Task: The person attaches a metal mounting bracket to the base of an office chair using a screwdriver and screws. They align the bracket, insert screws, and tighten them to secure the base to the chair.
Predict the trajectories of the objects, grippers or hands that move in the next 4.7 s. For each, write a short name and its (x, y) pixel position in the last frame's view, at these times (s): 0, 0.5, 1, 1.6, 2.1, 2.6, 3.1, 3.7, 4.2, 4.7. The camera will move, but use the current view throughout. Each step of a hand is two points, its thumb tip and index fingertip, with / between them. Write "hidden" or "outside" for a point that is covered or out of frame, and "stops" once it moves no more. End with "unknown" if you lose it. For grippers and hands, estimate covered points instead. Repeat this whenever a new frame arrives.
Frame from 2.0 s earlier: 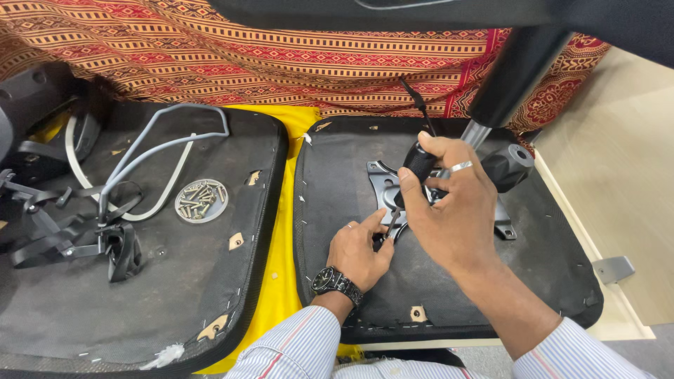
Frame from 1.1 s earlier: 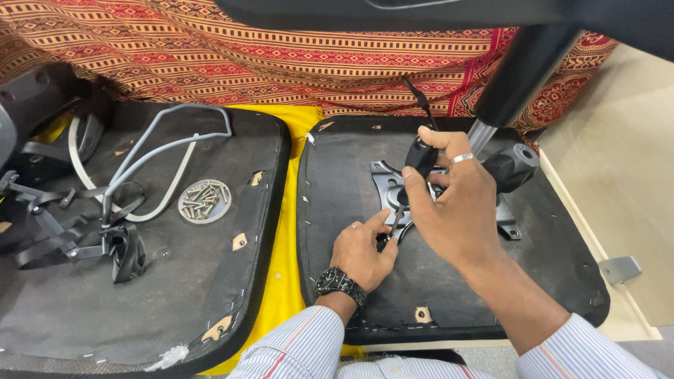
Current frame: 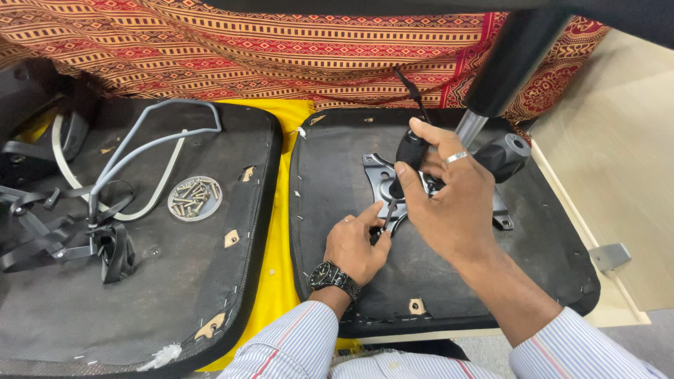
right hand: (401, 166)/(412, 122) (394, 164)/(409, 128) (399, 167)/(426, 135) (403, 166)/(423, 130) (407, 172)/(429, 137) (391, 174)/(416, 137) (398, 168)/(425, 133) (401, 169)/(424, 126) (414, 166)/(440, 124) (403, 169)/(427, 131)

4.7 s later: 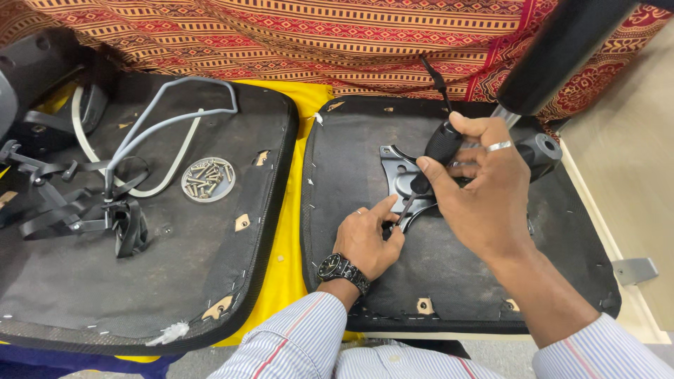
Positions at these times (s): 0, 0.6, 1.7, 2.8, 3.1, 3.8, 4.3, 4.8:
black-handled screwdriver: (432, 161) (429, 166) (423, 175) (426, 173) (430, 175) (487, 174) (446, 215) (355, 201)
left hand: (396, 229)/(394, 195) (394, 231)/(393, 196) (395, 231)/(393, 198) (391, 231)/(391, 196) (390, 230)/(391, 197) (387, 234)/(385, 200) (448, 242)/(427, 266) (373, 222)/(363, 239)
right hand: (425, 161)/(454, 122) (419, 161)/(452, 124) (415, 176)/(444, 140) (413, 169)/(439, 137) (412, 167)/(446, 137) (496, 143)/(556, 114) (446, 195)/(477, 180) (478, 96)/(498, 98)

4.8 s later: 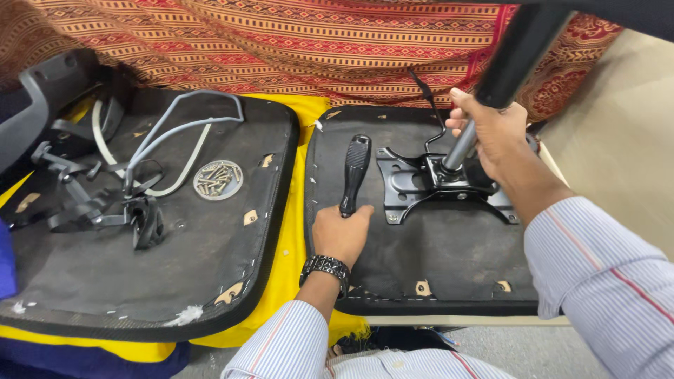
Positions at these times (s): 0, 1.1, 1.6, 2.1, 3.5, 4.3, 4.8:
black-handled screwdriver: (352, 189) (262, 200) (288, 99) (353, 265) (296, 240) (367, 225) (408, 208)
black chair seat with metal bracket: (448, 216) (432, 215) (449, 214) (446, 215) (430, 211) (450, 217) (439, 215)
chair base with gas cylinder and bracket: (482, 114) (512, 117) (514, 121) (494, 122) (473, 114) (476, 110) (456, 106)
left hand: (368, 207)/(359, 224) (308, 213)/(287, 237) (320, 117)/(307, 134) (391, 293)/(362, 306) (330, 264)/(315, 272) (367, 242)/(351, 251) (415, 224)/(405, 235)
right hand: (456, 97)/(473, 99) (483, 84)/(502, 95) (499, 70)/(518, 90) (490, 76)/(503, 91) (467, 67)/(481, 83) (510, 223)/(500, 220) (501, 236)/(487, 227)

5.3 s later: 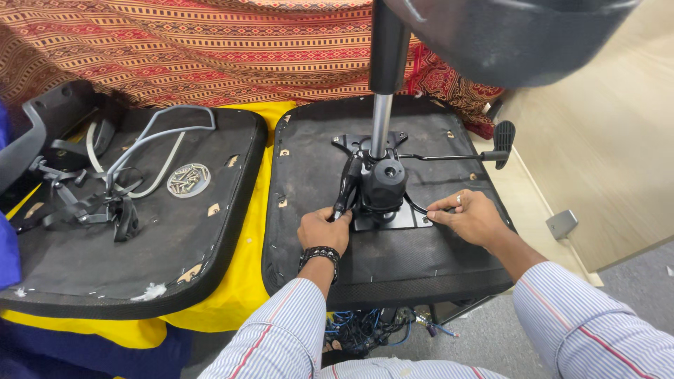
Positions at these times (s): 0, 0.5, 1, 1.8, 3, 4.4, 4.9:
black-handled screwdriver: (343, 197) (345, 194) (271, 220) (257, 199) stops
black chair seat with metal bracket: (384, 202) (384, 204) (388, 205) (388, 201) (376, 192) stops
chair base with gas cylinder and bracket: (383, 99) (381, 99) (381, 99) (382, 98) (388, 94) (377, 91) (368, 92)
left hand: (348, 212)/(341, 211) (347, 214)/(341, 213) (280, 239)/(267, 240) (267, 213)/(253, 215) (337, 227)/(329, 223) (326, 220)/(327, 218) (326, 221)/(327, 219)
right hand: (430, 218)/(432, 209) (431, 219)/(432, 212) (430, 220)/(432, 210) (366, 179)/(375, 160) (359, 101)/(368, 114) stops

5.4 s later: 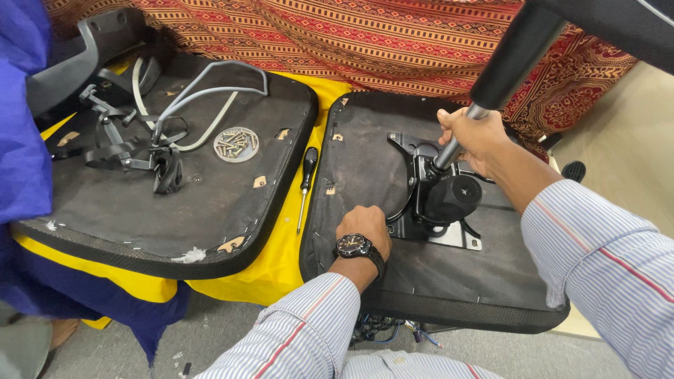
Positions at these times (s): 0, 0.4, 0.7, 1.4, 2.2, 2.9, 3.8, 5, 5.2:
small metal screw: hidden hidden hidden hidden hidden (249, 110) (225, 139) (283, 145) (310, 165)
left hand: (378, 232)/(375, 228) (337, 202)/(327, 208) (303, 211)/(294, 206) (246, 160)/(224, 146) (256, 142)/(244, 137) (247, 115)/(242, 110) (241, 131)/(228, 127) (283, 139)/(278, 151) (310, 157)/(308, 168)
right hand: (440, 114)/(448, 125) (455, 153)/(477, 140) (428, 172)/(435, 169) (358, 238)/(368, 240) (354, 229)/(371, 240) stops

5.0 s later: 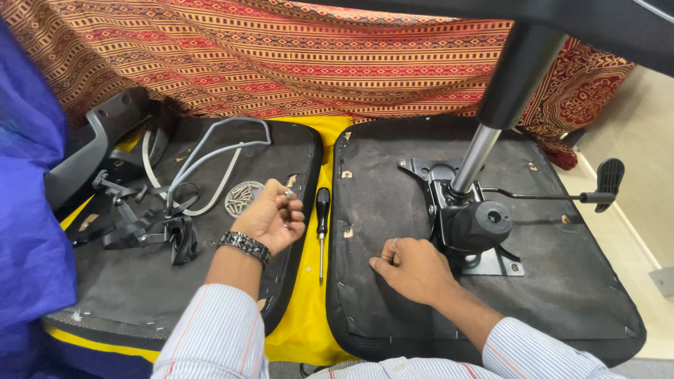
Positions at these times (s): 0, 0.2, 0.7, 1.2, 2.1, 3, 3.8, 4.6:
black-handled screwdriver: (321, 230) (321, 230) (321, 230) (321, 230) (321, 230) (320, 210) (352, 218) (602, 331)
black chair seat with metal bracket: (472, 234) (472, 234) (472, 234) (472, 234) (472, 234) (472, 234) (464, 240) (475, 247)
small metal screw: (289, 194) (318, 209) (338, 221) (342, 202) (375, 252) (381, 258) (391, 256) hidden
left hand: (288, 188)/(285, 200) (317, 202)/(316, 213) (336, 217)/(346, 215) (335, 203)/(342, 205) (372, 244)/(368, 259) (317, 231)/(315, 225) (377, 233)/(359, 240) (469, 296)/(466, 291)
right hand: (375, 264)/(391, 272) (373, 264)/(391, 271) (373, 265)/(389, 270) (374, 265)/(389, 270) (379, 256)/(376, 253) (387, 256)/(385, 252) (396, 256)/(392, 247) (463, 254)/(459, 228)

